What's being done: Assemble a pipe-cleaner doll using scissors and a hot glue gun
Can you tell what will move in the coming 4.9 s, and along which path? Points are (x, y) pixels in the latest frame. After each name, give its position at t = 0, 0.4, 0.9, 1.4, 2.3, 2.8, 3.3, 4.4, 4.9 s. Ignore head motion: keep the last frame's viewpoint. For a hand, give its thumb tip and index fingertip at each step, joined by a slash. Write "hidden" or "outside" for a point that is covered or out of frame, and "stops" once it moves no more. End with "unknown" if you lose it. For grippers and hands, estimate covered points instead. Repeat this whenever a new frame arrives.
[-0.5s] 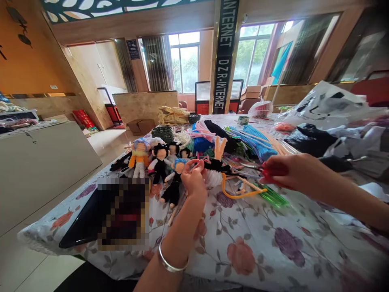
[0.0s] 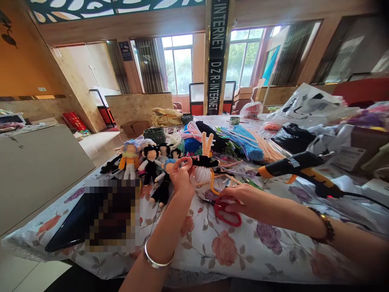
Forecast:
white-haired doll with black top: (205, 163) (212, 164) (219, 162) (220, 163) (221, 161) (221, 160) (220, 165) (178, 155) (184, 154)
yellow pipe cleaner: (214, 190) (214, 190) (214, 190) (214, 190) (214, 190) (214, 190) (214, 190) (221, 191) (228, 149)
left hand: (192, 159)/(187, 158) (200, 158)/(194, 159) (202, 153)/(210, 157) (211, 159)/(212, 160) (212, 158)/(211, 162) (214, 161)/(211, 156) (225, 166)/(220, 162) (185, 151)/(180, 151) unknown
right hand: (226, 203)/(226, 206) (226, 158)/(221, 166) (231, 159)/(225, 163) (232, 159)/(227, 162) (237, 159)/(232, 160) (234, 165)/(233, 160) (234, 165)/(237, 157) (211, 177)/(217, 180) (221, 144)/(227, 156)

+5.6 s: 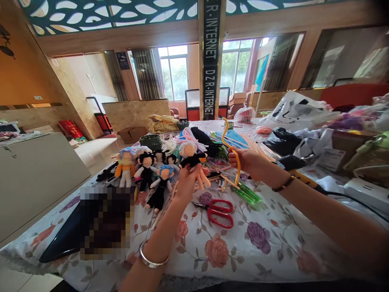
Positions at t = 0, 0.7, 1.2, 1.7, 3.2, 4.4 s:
white-haired doll with black top: (193, 161) (197, 162) (199, 162) (191, 159) (191, 160) (204, 163)
yellow pipe cleaner: (233, 152) (233, 142) (232, 147) (218, 155) (218, 160) (229, 176)
left hand: (203, 163)/(200, 165) (212, 174)/(209, 162) (213, 171)/(210, 166) (205, 165)/(203, 163) (204, 166)/(202, 161) (217, 176)/(210, 165)
right hand: (228, 150)/(230, 150) (232, 144)/(239, 143) (230, 152)/(236, 149) (222, 162)/(218, 161) (225, 179)/(227, 181) (223, 177)/(229, 171)

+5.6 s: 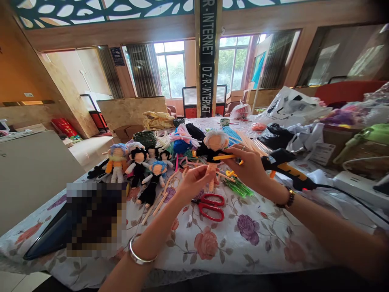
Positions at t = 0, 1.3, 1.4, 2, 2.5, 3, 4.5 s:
white-haired doll with black top: (213, 152) (201, 149) (201, 149) (200, 149) (198, 150) (193, 153) (194, 154)
yellow pipe cleaner: (227, 158) (214, 158) (217, 161) (219, 165) stops
left hand: (217, 171)/(217, 175) (204, 161)/(204, 165) (206, 162)/(205, 167) (202, 161)/(204, 174) (200, 159)/(201, 169) (186, 151)/(199, 170) (188, 154)/(196, 174)
right hand: (222, 156)/(219, 155) (201, 152)/(211, 159) (201, 150)/(210, 159) (197, 155)/(208, 162) (195, 156)/(212, 161) (196, 161)/(194, 159) (196, 161)/(209, 160)

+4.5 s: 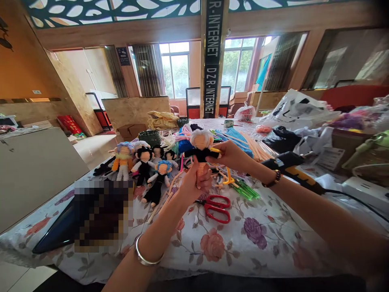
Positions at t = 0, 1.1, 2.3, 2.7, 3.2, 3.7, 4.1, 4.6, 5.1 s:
white-haired doll with black top: (202, 154) (200, 155) (204, 158) (213, 163) (221, 182) (210, 169) (211, 169) (214, 171) (216, 173)
yellow pipe cleaner: (227, 168) (221, 164) (224, 169) (232, 163) (234, 173) (235, 163) (229, 164) (232, 167) (233, 168)
left hand: (196, 154)/(204, 174) (197, 153)/(214, 159) (220, 182)/(213, 162) (217, 190)/(219, 168) (217, 177)/(221, 170) (215, 170)/(209, 166) (219, 172)/(214, 170) (222, 173)/(216, 171) (221, 170)/(219, 171)
right hand: (204, 161)/(217, 160) (219, 165)/(217, 166) (225, 164)/(216, 157) (235, 155)/(226, 151) (234, 167)/(224, 163) (237, 156)/(224, 148) (225, 162)/(223, 164) (222, 168)/(221, 168) (222, 169)/(221, 170)

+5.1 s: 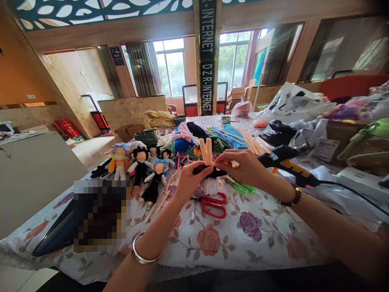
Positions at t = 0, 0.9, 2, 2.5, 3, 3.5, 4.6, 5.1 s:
white-haired doll with black top: (210, 170) (210, 170) (212, 180) (212, 186) (213, 180) (211, 176) (209, 170) (211, 170)
yellow pipe cleaner: (226, 164) (226, 165) (226, 175) (222, 179) (223, 175) (225, 175) (228, 169) (225, 164)
left hand: (215, 167)/(213, 168) (212, 166)/(212, 167) (214, 176)/(202, 159) (215, 186)/(209, 161) (215, 178)/(207, 161) (213, 172)/(202, 164) (220, 177)/(206, 164) (212, 166)/(213, 164)
right hand: (216, 165)/(215, 166) (217, 165)/(216, 166) (219, 173)/(219, 174) (217, 183)/(219, 175) (219, 175)/(219, 174) (215, 175)/(217, 175) (212, 165)/(214, 166) (216, 163)/(215, 164)

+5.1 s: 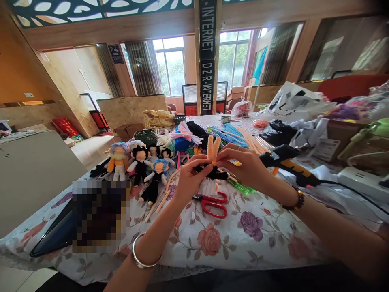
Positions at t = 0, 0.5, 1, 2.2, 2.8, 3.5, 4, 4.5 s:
white-haired doll with black top: (211, 170) (211, 173) (211, 177) (209, 174) (210, 176) (204, 173) (199, 170) (195, 168)
yellow pipe cleaner: (226, 163) (223, 164) (218, 172) (215, 169) hidden hidden hidden hidden
left hand: (213, 166)/(214, 163) (213, 165)/(213, 166) (218, 178)/(215, 174) (213, 166)/(213, 170) (214, 167)/(214, 169) (205, 163)/(203, 163) (200, 160)/(200, 159) (194, 157)/(196, 160)
right hand: (217, 162)/(216, 164) (215, 167)/(216, 166) (214, 169)/(215, 172) (214, 169)/(213, 173) (215, 170)/(215, 174) (205, 166)/(206, 171) (199, 160)/(202, 166) (197, 158)/(197, 164)

